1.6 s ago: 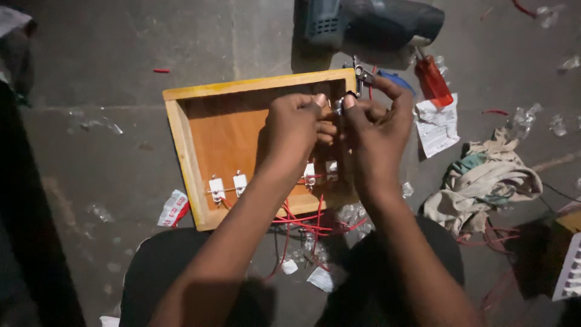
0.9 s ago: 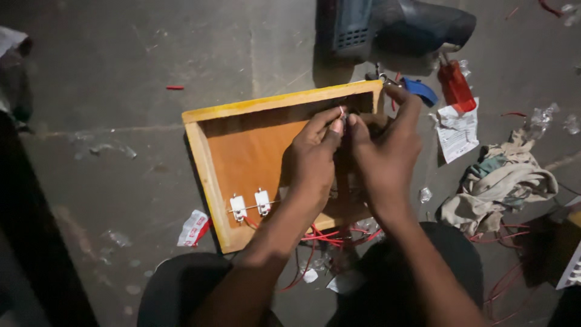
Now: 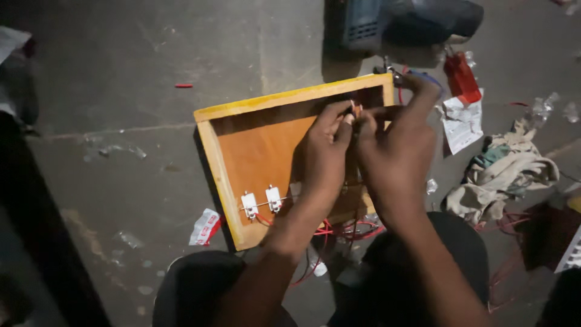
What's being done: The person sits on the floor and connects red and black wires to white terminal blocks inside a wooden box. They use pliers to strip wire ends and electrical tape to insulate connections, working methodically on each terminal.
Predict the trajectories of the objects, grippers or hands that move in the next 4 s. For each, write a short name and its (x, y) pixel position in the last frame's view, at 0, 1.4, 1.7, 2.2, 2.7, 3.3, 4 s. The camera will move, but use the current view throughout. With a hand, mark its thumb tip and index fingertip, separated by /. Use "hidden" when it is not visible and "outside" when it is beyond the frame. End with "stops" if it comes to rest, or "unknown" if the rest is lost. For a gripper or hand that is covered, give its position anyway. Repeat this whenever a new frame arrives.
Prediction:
left hand: (349, 115)/(352, 101) (344, 119)/(349, 100) (346, 122)/(354, 99) (349, 118)/(353, 102) (341, 130)/(353, 109) (350, 123)/(349, 109) (343, 121)/(348, 115)
right hand: (369, 113)/(404, 74) (357, 109)/(361, 103) (355, 108)/(364, 102) (357, 113)/(384, 90) (348, 124)/(377, 92) (358, 108)/(389, 78) (357, 111)/(388, 76)

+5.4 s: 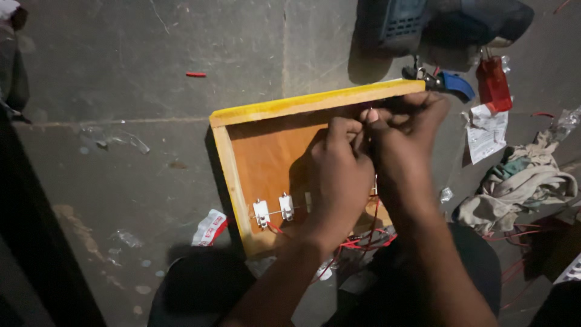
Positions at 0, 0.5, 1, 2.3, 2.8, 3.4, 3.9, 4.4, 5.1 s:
red wire with spliced end: (369, 116) (372, 113) (374, 113) (363, 118) (354, 104) (372, 104) (347, 135) (324, 164) (324, 164)
left hand: (360, 137)/(356, 129) (356, 135)/(355, 127) (364, 140)/(356, 136) (372, 112)/(370, 119) (355, 117)/(355, 112) (361, 106)/(366, 108) (350, 109)/(354, 106) (359, 288)/(357, 273) (364, 310)/(350, 294)
right hand: (372, 108)/(410, 90) (362, 112)/(407, 92) (384, 106)/(424, 85) (452, 93)/(459, 89) (452, 89)/(455, 93) (488, 91)/(494, 86) (484, 83)/(492, 76) (489, 117)/(494, 119) (531, 287)/(532, 279)

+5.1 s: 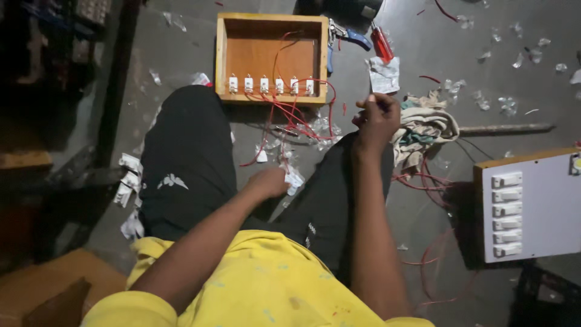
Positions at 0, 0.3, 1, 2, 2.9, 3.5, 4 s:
black electrical tape roll: (250, 218) (250, 218) (250, 218) hidden (235, 203) (212, 218) (243, 189)
strip of black tape: hidden hidden hidden hidden hidden (245, 260) (272, 244)
left hand: (287, 190)/(281, 183) (273, 196)/(269, 191) (243, 83)/(245, 102) (265, 203)/(266, 199) (217, 248)/(210, 239) (220, 267)/(182, 261) (250, 248)/(247, 244)
right hand: (371, 99)/(375, 98) (371, 81)/(373, 84) (356, 51)/(352, 61) (345, 36)/(342, 41) (256, 241)/(293, 214) (295, 298)/(293, 309) (280, 249)/(286, 216)

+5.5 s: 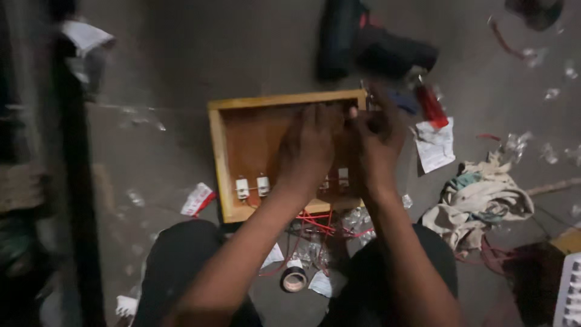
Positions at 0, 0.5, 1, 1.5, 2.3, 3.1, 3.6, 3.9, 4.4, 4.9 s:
red wire with spliced end: hidden (327, 110) (330, 107) (330, 108) (330, 115) (332, 121) stops
left hand: (324, 135)/(323, 106) (327, 123)/(319, 112) (333, 138)/(329, 108) (329, 138)/(327, 107) (331, 121)/(334, 124) (338, 144)/(338, 130) (334, 141)/(334, 136) (329, 139)/(330, 133) (331, 143)/(332, 127) (330, 132)/(330, 128)
right hand: (353, 117)/(368, 94) (336, 104)/(365, 86) (336, 103)/(365, 78) (337, 108)/(370, 79) (332, 105)/(363, 77) (338, 114)/(366, 90) (333, 115)/(357, 95) (334, 107)/(360, 82) (338, 108)/(367, 73) (329, 115)/(364, 76)

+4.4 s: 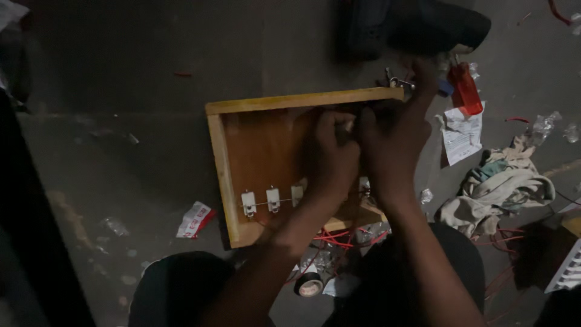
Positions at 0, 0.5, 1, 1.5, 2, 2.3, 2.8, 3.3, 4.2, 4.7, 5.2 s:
red wire with spliced end: (354, 124) (352, 125) (352, 127) (353, 124) (366, 124) (364, 130) (360, 129) (363, 127) (361, 134) (367, 126) (365, 119)
left hand: (348, 142)/(349, 123) (350, 133)/(350, 126) (351, 146)/(337, 122) (350, 147)/(335, 123) (357, 134)/(358, 126) (357, 150)/(364, 128) (355, 137)/(358, 127) (360, 155)/(363, 135) (356, 152)/(356, 139) (352, 152)/(360, 133) (360, 115)/(356, 128)
right hand: (367, 108)/(415, 65) (358, 121)/(418, 75) (364, 111)/(403, 82) (362, 120)/(396, 89) (374, 114)/(406, 88) (380, 117)/(404, 81) (367, 121)/(406, 86) (376, 119)/(409, 92) (369, 116)/(397, 86) (377, 114)/(410, 87) (382, 121)/(413, 91)

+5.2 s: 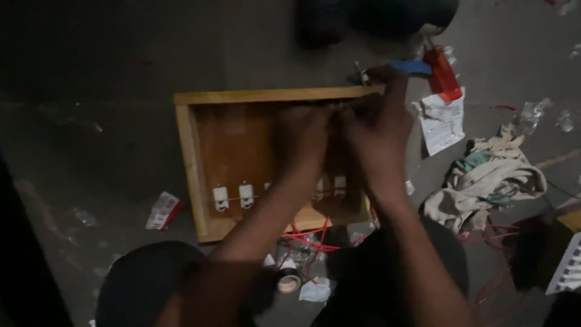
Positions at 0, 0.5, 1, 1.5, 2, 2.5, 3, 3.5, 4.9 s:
red wire with spliced end: (333, 108) (326, 108) (340, 106) (343, 106) (333, 103) (331, 113) (336, 129) (336, 126) (312, 181)
left hand: (331, 104)/(329, 119) (318, 116)/(313, 120) (329, 108)/(318, 113) (323, 114)/(323, 107) (309, 114)/(313, 108) (319, 119)/(314, 119) (329, 125)/(323, 126) (321, 131)/(322, 128) (330, 305)/(322, 281)
right hand: (346, 108)/(374, 74) (392, 75)/(403, 71) (393, 80)/(398, 80) (391, 78)/(398, 77) (398, 72)/(404, 70) (358, 131)/(348, 102) (351, 112)/(345, 96) (359, 118)/(354, 103) (351, 259)/(367, 235)

